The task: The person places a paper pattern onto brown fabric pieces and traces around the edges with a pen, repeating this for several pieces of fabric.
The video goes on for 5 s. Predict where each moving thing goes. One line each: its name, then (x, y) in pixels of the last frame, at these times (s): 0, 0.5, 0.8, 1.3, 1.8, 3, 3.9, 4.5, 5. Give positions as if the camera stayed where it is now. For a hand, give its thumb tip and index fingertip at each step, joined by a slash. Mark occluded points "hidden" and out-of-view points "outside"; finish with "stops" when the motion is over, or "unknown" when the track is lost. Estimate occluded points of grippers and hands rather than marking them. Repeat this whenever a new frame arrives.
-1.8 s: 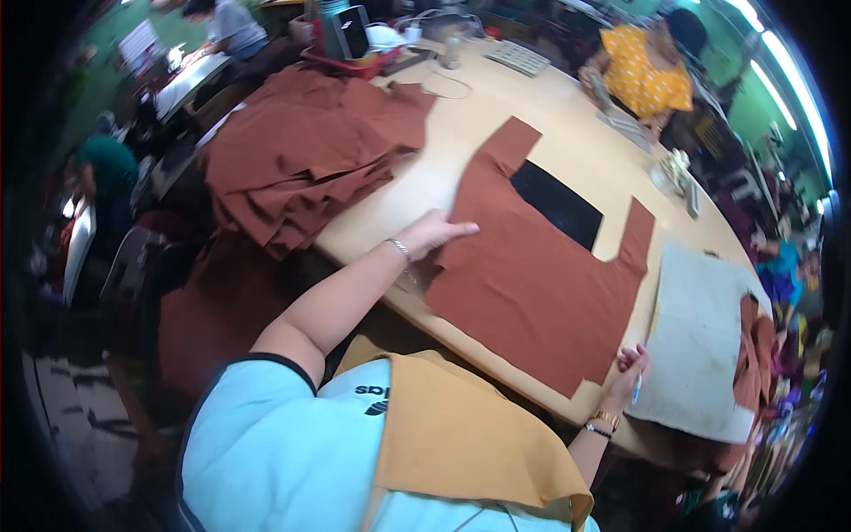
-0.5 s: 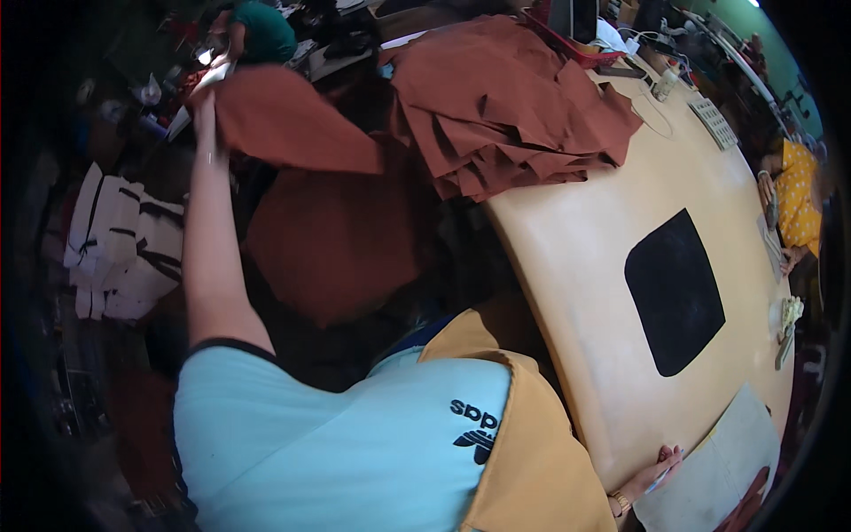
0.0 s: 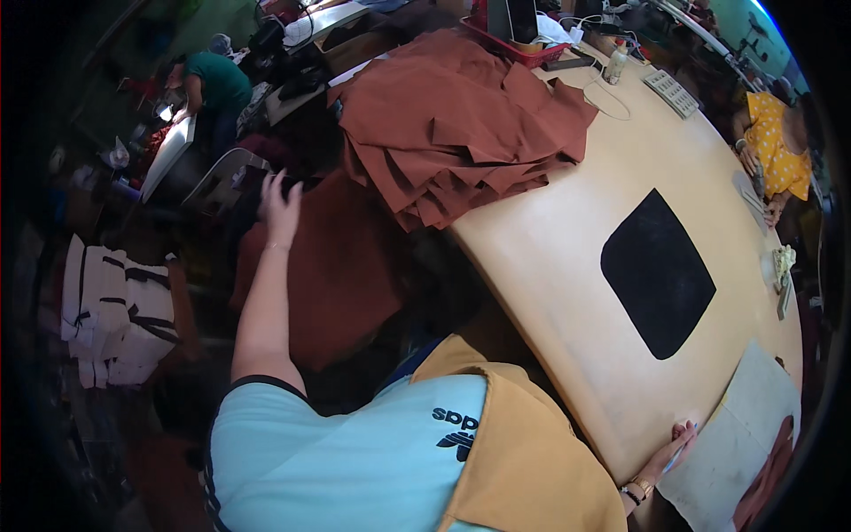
brown fabric piece: (452, 113) (487, 112) (589, 222) (586, 338) (634, 311) (644, 315) (578, 379) stops
pale gray paper pattern: (731, 439) (731, 439) (731, 439) (731, 439) (731, 439) (731, 439) (777, 444) (702, 339) (623, 331)
blue ballpoint pen: (675, 456) (666, 452) (632, 387) (676, 441) (739, 440) (629, 445) hidden (737, 498) (655, 455)
left hand: (297, 188)/(281, 173) (471, 91)/(467, 85) (610, 352)/(624, 355) (570, 339)/(586, 330) (637, 187)/(627, 179) (547, 284)/(561, 285) (568, 287)/(563, 290) (599, 262)/(610, 264) (547, 264)/(550, 237)
right hand: (692, 428)/(688, 420) (687, 424)/(686, 415) (621, 375)/(645, 352) (671, 418)/(680, 411) (745, 406)/(749, 400) (635, 426)/(640, 424) unknown

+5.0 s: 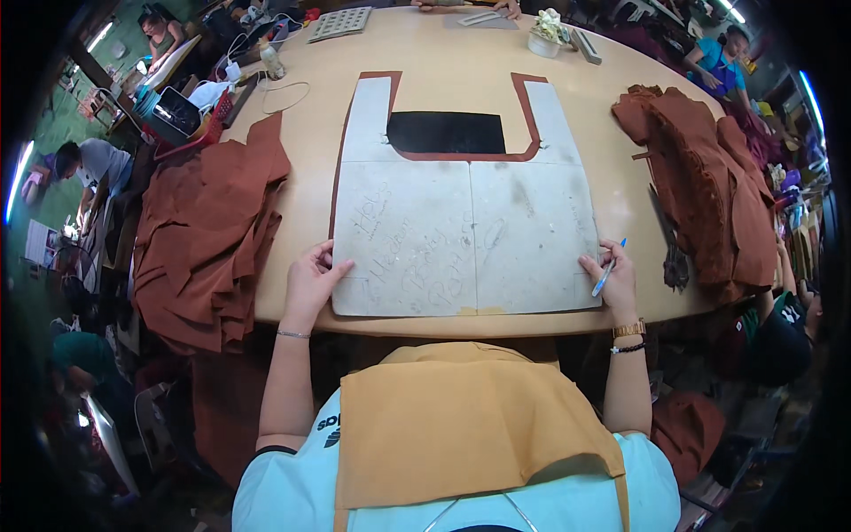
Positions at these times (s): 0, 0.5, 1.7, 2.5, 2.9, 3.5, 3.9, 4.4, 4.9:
blue ballpoint pen: (609, 269) (602, 263) (613, 272) (631, 271) (623, 283) (610, 234) (554, 185) (507, 163) (500, 149)
left hand: (348, 260)/(334, 239) (346, 248)/(329, 227) (329, 239)/(326, 224) (341, 240)/(338, 224) (333, 241)/(331, 225) (437, 177)/(435, 152) (448, 186)/(445, 158) (435, 195)/(431, 174) (439, 199)/(414, 163)
right hand: (581, 256)/(595, 240) (576, 249)/(592, 231) (591, 249)/(595, 234) (604, 250)/(607, 238) (600, 252)/(602, 240) (592, 210)/(587, 203) (528, 176)/(526, 172) (481, 159)/(485, 160) (472, 145)/(471, 142)

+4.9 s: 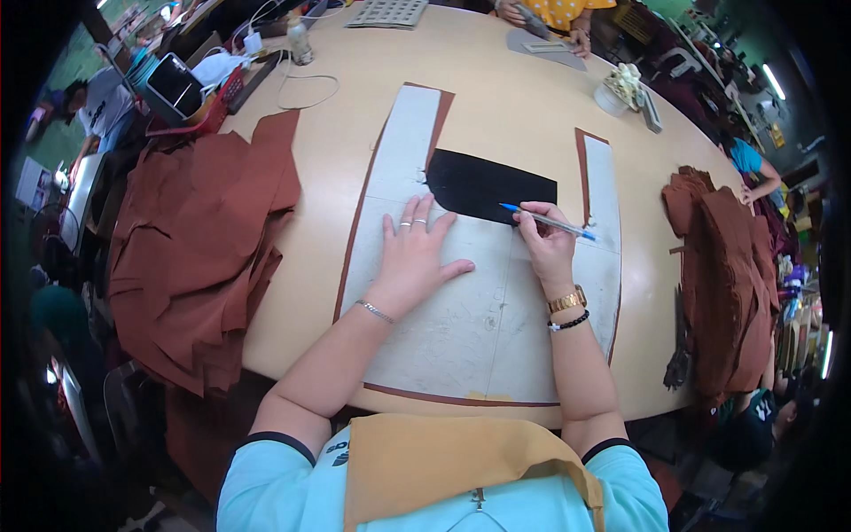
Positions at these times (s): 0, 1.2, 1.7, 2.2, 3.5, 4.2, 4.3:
pale gray paper pattern: (495, 303) (495, 303) (495, 303) (495, 303) (474, 310) (474, 325) (474, 328)
blue ballpoint pen: (548, 221) (521, 186) (625, 241) (623, 240) (485, 166) (470, 173) (471, 172)
left hand: (467, 262)/(447, 212) (466, 264)/(445, 214) (461, 263)/(443, 213) (454, 255)/(438, 213) (367, 202)/(372, 198) (378, 217)/(380, 209) (377, 217)/(380, 209)
right hand: (518, 208)/(518, 203) (494, 178)/(494, 178) (603, 225)/(602, 226) (602, 222)/(601, 225) (452, 163)/(453, 164) (439, 176)/(443, 178) (440, 175)/(445, 178)

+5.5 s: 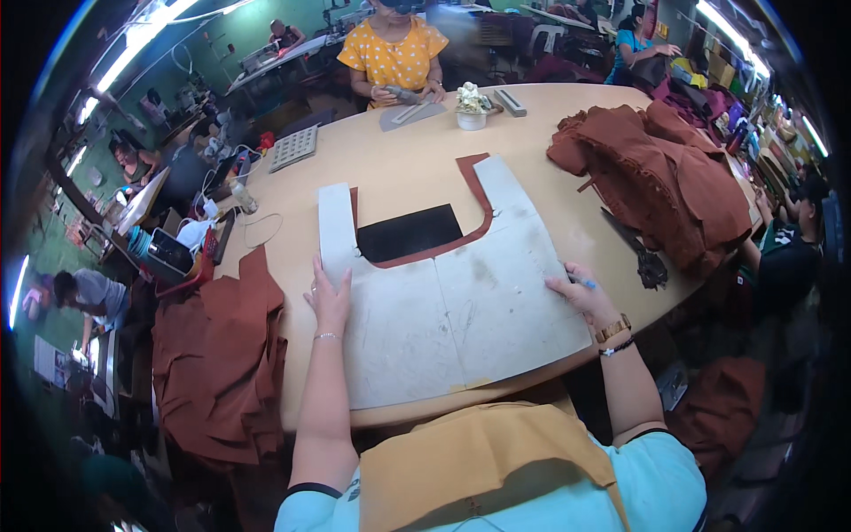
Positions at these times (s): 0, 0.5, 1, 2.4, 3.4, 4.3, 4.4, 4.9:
brown fabric piece: (432, 253) (432, 253) (435, 289) (146, 498) (272, 512) stops
brown fabric piece: (219, 352) (219, 352) (219, 352) (219, 352) (215, 358) (367, 308) (364, 312) (404, 339)
pale gray paper pattern: (452, 313) (642, 186) (632, 213) stops
blue ballpoint pen: (578, 279) (730, 274) (584, 277) (576, 260) (574, 266) (568, 277) (566, 279) (513, 335)
left hand: (347, 269)/(312, 254) (351, 290)/(319, 286) (329, 291)/(319, 298) unknown
right hand: (553, 271)/(552, 262) (715, 231)/(720, 221) (566, 259)/(571, 236) (553, 256)/(553, 245) (552, 263)/(552, 252) (546, 267)/(548, 256) (538, 272)/(543, 256) (490, 331)/(479, 326)

